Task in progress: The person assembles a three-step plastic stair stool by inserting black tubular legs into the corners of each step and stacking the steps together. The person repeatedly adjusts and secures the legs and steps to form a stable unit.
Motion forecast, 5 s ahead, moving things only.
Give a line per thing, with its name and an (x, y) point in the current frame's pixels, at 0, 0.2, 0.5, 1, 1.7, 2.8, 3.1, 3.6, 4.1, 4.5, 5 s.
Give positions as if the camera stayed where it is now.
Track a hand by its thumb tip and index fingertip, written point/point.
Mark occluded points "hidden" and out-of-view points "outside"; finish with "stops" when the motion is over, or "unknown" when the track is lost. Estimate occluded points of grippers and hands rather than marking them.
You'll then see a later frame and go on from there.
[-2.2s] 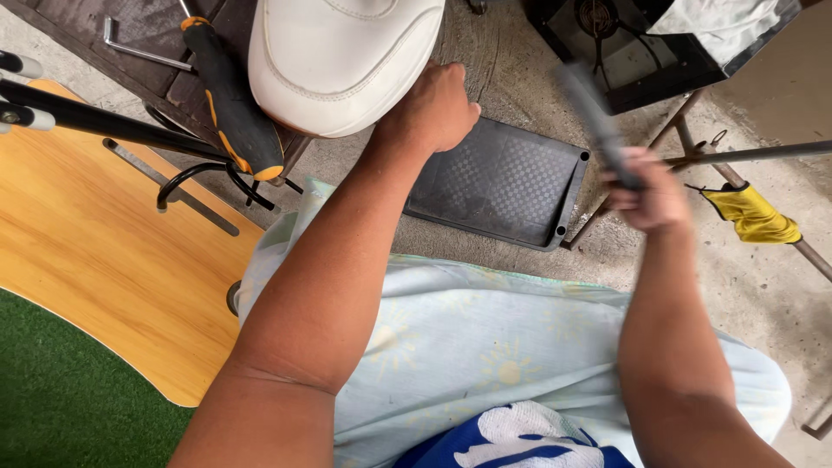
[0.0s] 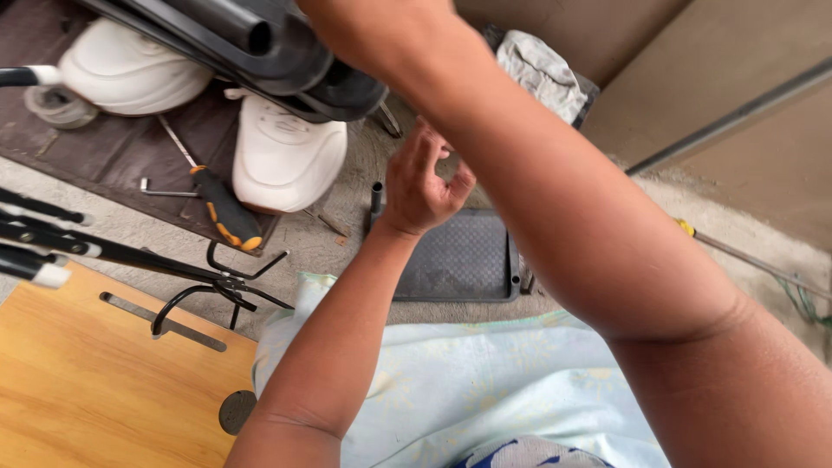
black tubular leg: hidden hidden (561, 240) (531, 279) (523, 270) stops
black tubular leg: (214, 16) (214, 16) (214, 16) (214, 16) (214, 16) (214, 16) (214, 16) outside (632, 95) (537, 194) (524, 199)
left hand: (474, 157)/(454, 111) (489, 165)/(478, 110) (531, 224)/(549, 170) (515, 227)/(528, 176) (503, 231)/(511, 182) (326, 47)/(301, 1) (173, 31)/outside (179, 31)/outside (511, 189)/(514, 141) (507, 195)/(510, 149) (496, 192)/(499, 144)

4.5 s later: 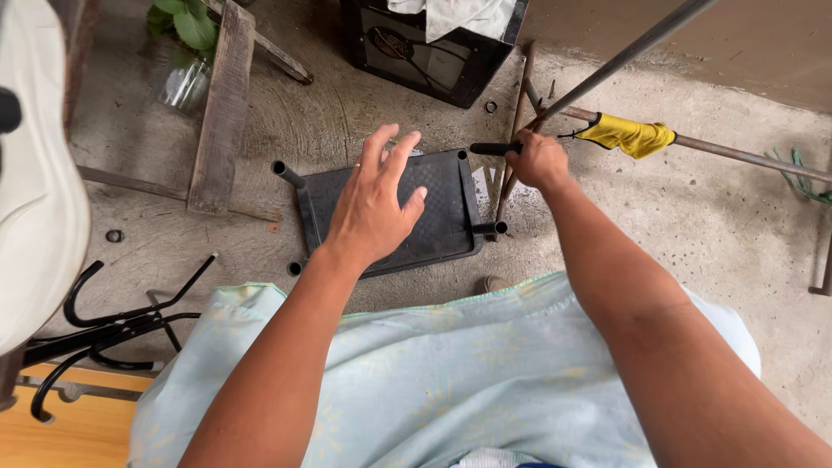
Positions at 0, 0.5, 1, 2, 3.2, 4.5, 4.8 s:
black tubular leg: (497, 148) (488, 150) (483, 154) hidden (480, 194) hidden hidden
black plastic step tray: hidden hidden hidden outside hidden (402, 139) (391, 177)
left hand: (424, 193)/(414, 134) (407, 194)/(395, 132) (402, 197)/(391, 138) outside unknown
right hand: (509, 156)/(518, 142) (492, 155)/(502, 144) (475, 152)/(497, 145) outside (552, 56)/(557, 24) (510, 195)/(515, 183) (500, 201)/(505, 188)

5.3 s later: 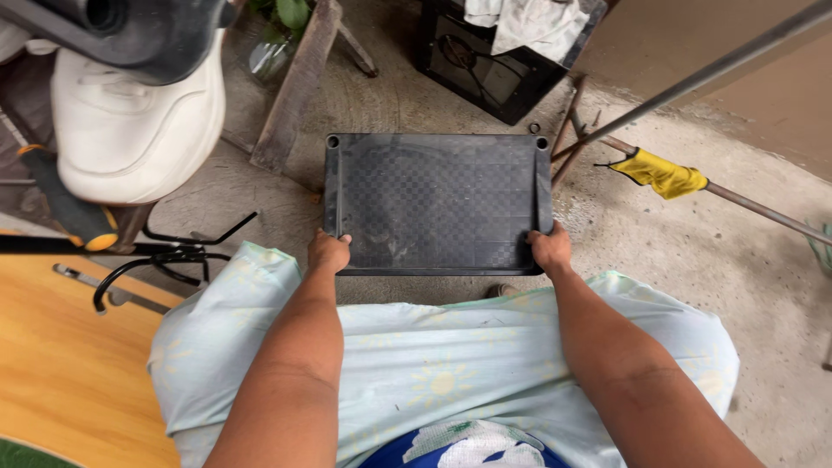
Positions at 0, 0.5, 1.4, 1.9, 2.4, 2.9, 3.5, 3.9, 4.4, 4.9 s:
black plastic step tray: (438, 203) (416, 191) (427, 200) (426, 196) (431, 198) (430, 189) (425, 198) (423, 202) (430, 197) (421, 201)
left hand: (346, 237)/(321, 234) (323, 228)/(298, 227) (339, 232)/(314, 227) (344, 206)/(322, 228) (346, 207)/(328, 224) (328, 116)/(323, 132) (338, 122)/(331, 138) (333, 123)/(328, 142) (332, 125)/(328, 147) (348, 130)/(315, 131)
right hand: (529, 238)/(541, 230) (522, 227)/(538, 216) (521, 231)/(537, 233) (522, 228)/(539, 230) (527, 235)/(542, 238) (551, 132)/(548, 149) (524, 129)/(521, 144) (530, 126)/(542, 143) (518, 102)/(536, 92) (484, 157)/(497, 144)

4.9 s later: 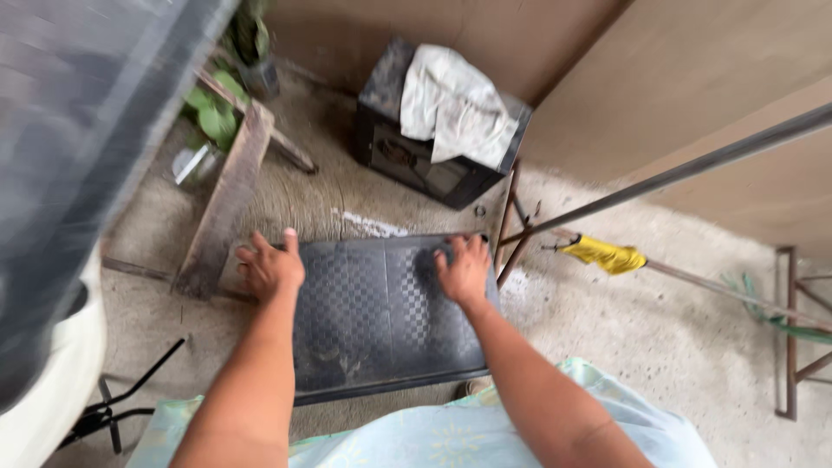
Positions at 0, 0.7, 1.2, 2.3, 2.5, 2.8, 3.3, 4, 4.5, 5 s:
black tubular leg: hidden outside outside (302, 391) (277, 373) (273, 362) (228, 354) (237, 369) (243, 380) (243, 380)
black tubular leg: hidden outside outside hidden hidden hidden hidden outside (498, 245) (297, 286)
left hand: (293, 233)/(256, 234) outside outside (282, 300)/(281, 308) (279, 315)/(292, 319) (272, 313)/(303, 322) (258, 310)/(290, 306) (266, 356)/(245, 310) (297, 332)/(305, 277) (295, 252)/(306, 267)
right hand: (438, 251)/(449, 237) outside outside (344, 380)/(338, 359) (309, 364)/(308, 350) (292, 360)/(297, 341) (233, 362)/(250, 336) outside/(26, 61) (600, 106)/(625, 118) (318, 330)/(328, 277)

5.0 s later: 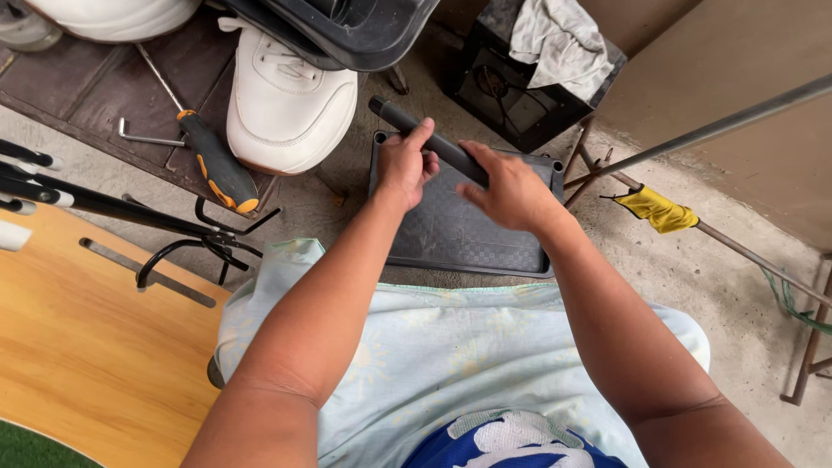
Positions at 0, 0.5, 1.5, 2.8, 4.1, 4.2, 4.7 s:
black tubular leg: (435, 143) (386, 133) (374, 115) stops
black tubular leg: outside outside outside outside (584, 169) (579, 167) (584, 162)
left hand: (432, 119)/(432, 138) (380, 225)/(380, 223) (396, 187)/(391, 193) outside (538, 209)/(531, 191) (536, 210)/(529, 192) (527, 211)/(521, 195)
right hand: (454, 176)/(466, 138) (400, 132)/(404, 132) (383, 126)/(386, 109) outside (581, 170)/(588, 164) (572, 170)/(581, 164) (575, 154)/(584, 151)

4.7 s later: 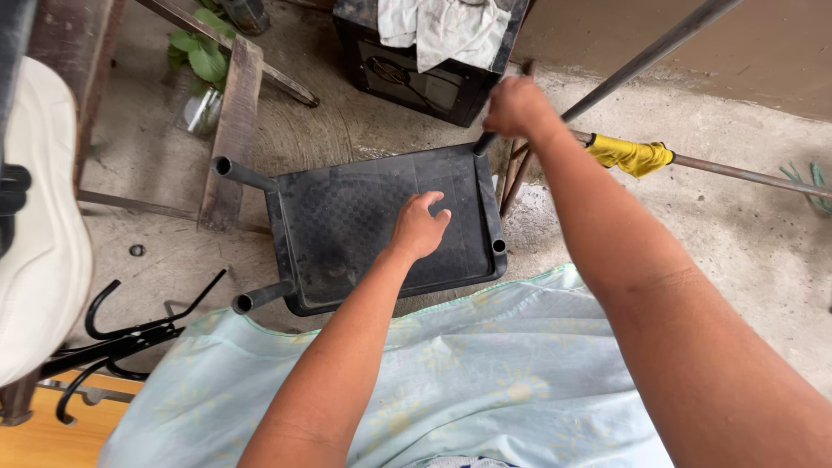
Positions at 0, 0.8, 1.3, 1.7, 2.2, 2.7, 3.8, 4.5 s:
black tubular leg: (486, 139) (473, 150) (460, 161) stops
black tubular leg: outside outside outside hidden (421, 372) (496, 262) (474, 301) (474, 301)
left hand: (446, 212)/(439, 194) outside outside outside (402, 259)/(410, 219) (462, 268)/(454, 220) (414, 244)/(403, 199) outside
right hand: (484, 126)/(496, 117) (388, 139)/(405, 92) outside outside (493, 230)/(488, 193) (508, 232)/(509, 224) (472, 237)/(471, 189) outside

